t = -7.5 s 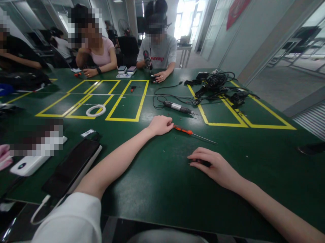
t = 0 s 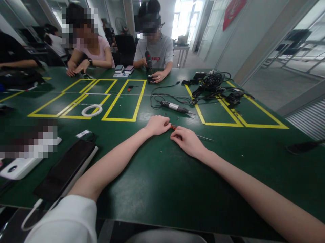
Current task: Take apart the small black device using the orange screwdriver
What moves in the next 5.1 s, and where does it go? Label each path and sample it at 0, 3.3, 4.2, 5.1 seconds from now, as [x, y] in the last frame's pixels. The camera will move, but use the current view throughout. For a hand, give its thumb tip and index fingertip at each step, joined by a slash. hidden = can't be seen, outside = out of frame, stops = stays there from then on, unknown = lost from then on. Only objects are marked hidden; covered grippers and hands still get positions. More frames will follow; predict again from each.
orange screwdriver: [176, 128] [176, 128] [176, 128] [208, 114]
small black device: [302, 147] hidden [177, 149] [182, 143]
left hand: [170, 124]/[165, 128] [169, 124]/[165, 128] [167, 153]/[181, 145] [179, 153]/[172, 143]

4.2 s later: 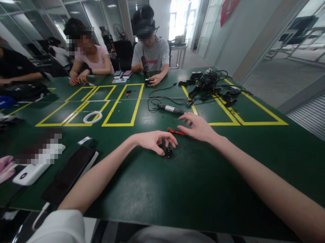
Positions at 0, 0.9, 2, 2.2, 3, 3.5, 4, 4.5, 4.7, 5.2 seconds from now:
orange screwdriver: [181, 133] [197, 118] [191, 122] [195, 121] [193, 123] [186, 124] [194, 123] [193, 123] [196, 120] [196, 120]
small black device: [169, 152] [172, 146] stops
left hand: [163, 155]/[177, 147] [174, 155]/[169, 145] [171, 153]/[173, 146] [170, 155]/[175, 144] [170, 154]/[173, 145] stops
right hand: [177, 127]/[177, 124] [200, 108]/[191, 108] [198, 106]/[189, 126] [203, 105]/[191, 124] [198, 109]/[188, 127] [187, 109]/[181, 128] [194, 106]/[189, 127] [192, 108]/[188, 122] [190, 108]/[195, 129] [193, 106]/[193, 126]

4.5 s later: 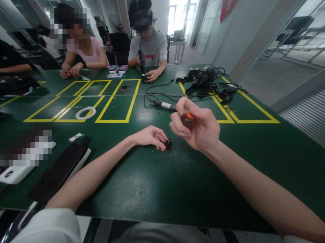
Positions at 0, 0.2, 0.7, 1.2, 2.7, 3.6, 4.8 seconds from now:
right hand: [187, 105]/[183, 119] [185, 105]/[189, 127] [188, 102]/[188, 124] [191, 105]/[188, 121] [182, 103]/[181, 120] [169, 129]/[184, 131] [173, 139]/[177, 135]

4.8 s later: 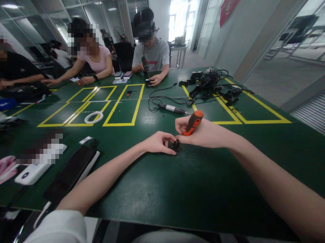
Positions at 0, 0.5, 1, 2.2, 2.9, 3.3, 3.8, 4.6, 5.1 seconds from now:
right hand: [180, 141]/[184, 136] [179, 141]/[183, 138] [180, 142]/[183, 138] [176, 139]/[188, 139] [180, 141]/[188, 139] [181, 146]/[185, 143] [175, 144]/[182, 147] [178, 142]/[178, 138] [179, 141]/[178, 139]

